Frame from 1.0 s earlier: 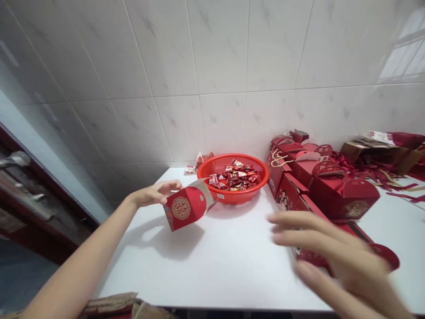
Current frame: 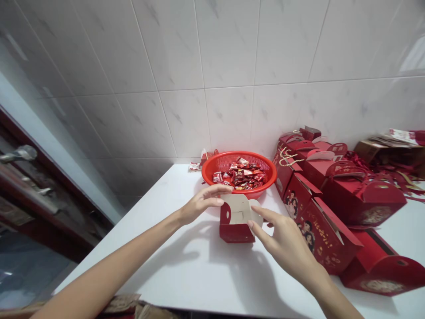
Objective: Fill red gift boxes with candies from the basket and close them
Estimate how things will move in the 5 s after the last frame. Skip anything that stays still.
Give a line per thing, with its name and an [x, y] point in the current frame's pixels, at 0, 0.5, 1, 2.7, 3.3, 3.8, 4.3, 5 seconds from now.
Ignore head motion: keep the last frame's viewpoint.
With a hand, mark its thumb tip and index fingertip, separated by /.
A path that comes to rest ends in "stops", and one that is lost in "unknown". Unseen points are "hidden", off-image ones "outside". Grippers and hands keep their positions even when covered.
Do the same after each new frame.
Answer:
left hand: [224, 204]/[233, 195] [233, 209]/[234, 205] [218, 225]/[229, 193] [249, 170]/[245, 165] [241, 162]/[236, 167] [240, 191]/[250, 191] [230, 188]/[234, 181] [237, 178]/[237, 170]
right hand: [251, 221]/[247, 206] [246, 210]/[245, 201] [250, 227]/[247, 201] [250, 236]/[250, 209] [252, 234]/[250, 209] stops

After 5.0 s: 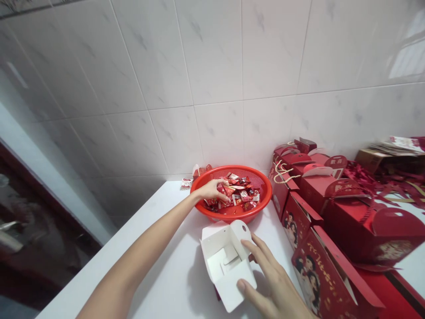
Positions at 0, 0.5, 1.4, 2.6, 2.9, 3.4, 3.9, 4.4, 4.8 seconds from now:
handful of red wrapped candies: hidden hidden hidden [237, 198] [236, 198] [234, 253] [224, 265] stops
left hand: [228, 200]/[228, 189] [223, 193]/[220, 191] [230, 199]/[228, 194] [244, 202]/[240, 199] [240, 205]/[238, 200] [232, 235]/[234, 229] [237, 234]/[240, 241] [227, 239]/[230, 239] [207, 249]/[212, 229]
right hand: [243, 280]/[241, 243] [243, 279]/[241, 242] [243, 280]/[240, 243] [242, 282]/[238, 243] [244, 283]/[239, 243] [244, 281]/[239, 240] [243, 280]/[240, 240] [243, 281]/[240, 240] [242, 295]/[242, 241]

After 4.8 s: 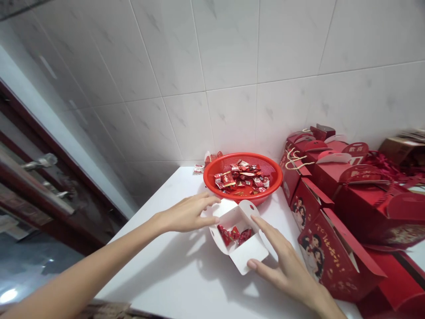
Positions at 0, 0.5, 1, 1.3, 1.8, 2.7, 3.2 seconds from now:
small red gift box with gold emblem: [237, 237] [235, 244] [234, 248] [235, 249] [239, 250] hidden outside
left hand: [220, 220]/[224, 205] [224, 233]/[227, 209] [233, 247]/[237, 220] [235, 249]/[241, 232] [233, 241]/[232, 237] [223, 244]/[237, 226] [230, 244]/[233, 249]
right hand: [250, 257]/[251, 216] [251, 236]/[254, 210] [247, 243]/[241, 227] [234, 263]/[242, 228] [251, 259]/[256, 233] unknown

